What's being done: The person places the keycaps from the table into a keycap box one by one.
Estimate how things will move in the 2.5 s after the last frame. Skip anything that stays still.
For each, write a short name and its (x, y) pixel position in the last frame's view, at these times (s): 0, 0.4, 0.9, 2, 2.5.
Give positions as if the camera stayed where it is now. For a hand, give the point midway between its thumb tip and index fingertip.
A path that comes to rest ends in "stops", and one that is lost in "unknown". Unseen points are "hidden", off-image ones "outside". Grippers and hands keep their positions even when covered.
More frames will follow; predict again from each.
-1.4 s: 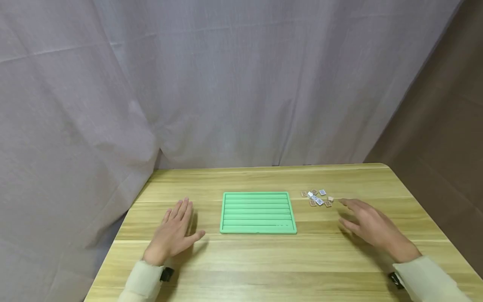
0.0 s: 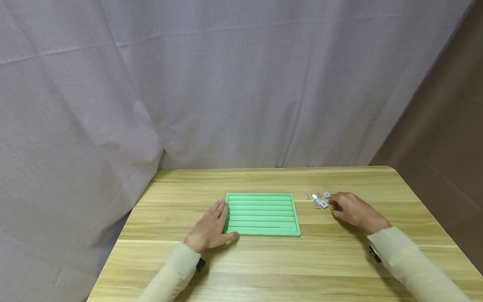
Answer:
small brownish translucent keycap: (332, 206) (333, 207) (333, 205) (331, 193) (318, 191)
right hand: (338, 209) (337, 209) (338, 208) (338, 195) (327, 194)

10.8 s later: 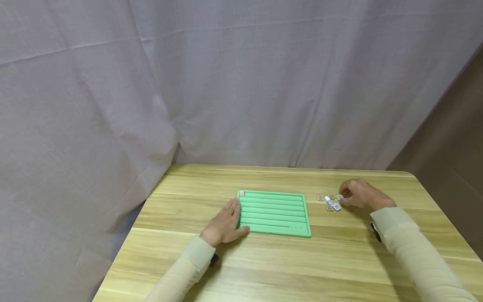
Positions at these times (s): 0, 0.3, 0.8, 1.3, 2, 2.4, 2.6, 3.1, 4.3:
small bluish-white keycap: (340, 197) (339, 196) (340, 195) (341, 195) (335, 193) (327, 192) (323, 191) (315, 189) (303, 187)

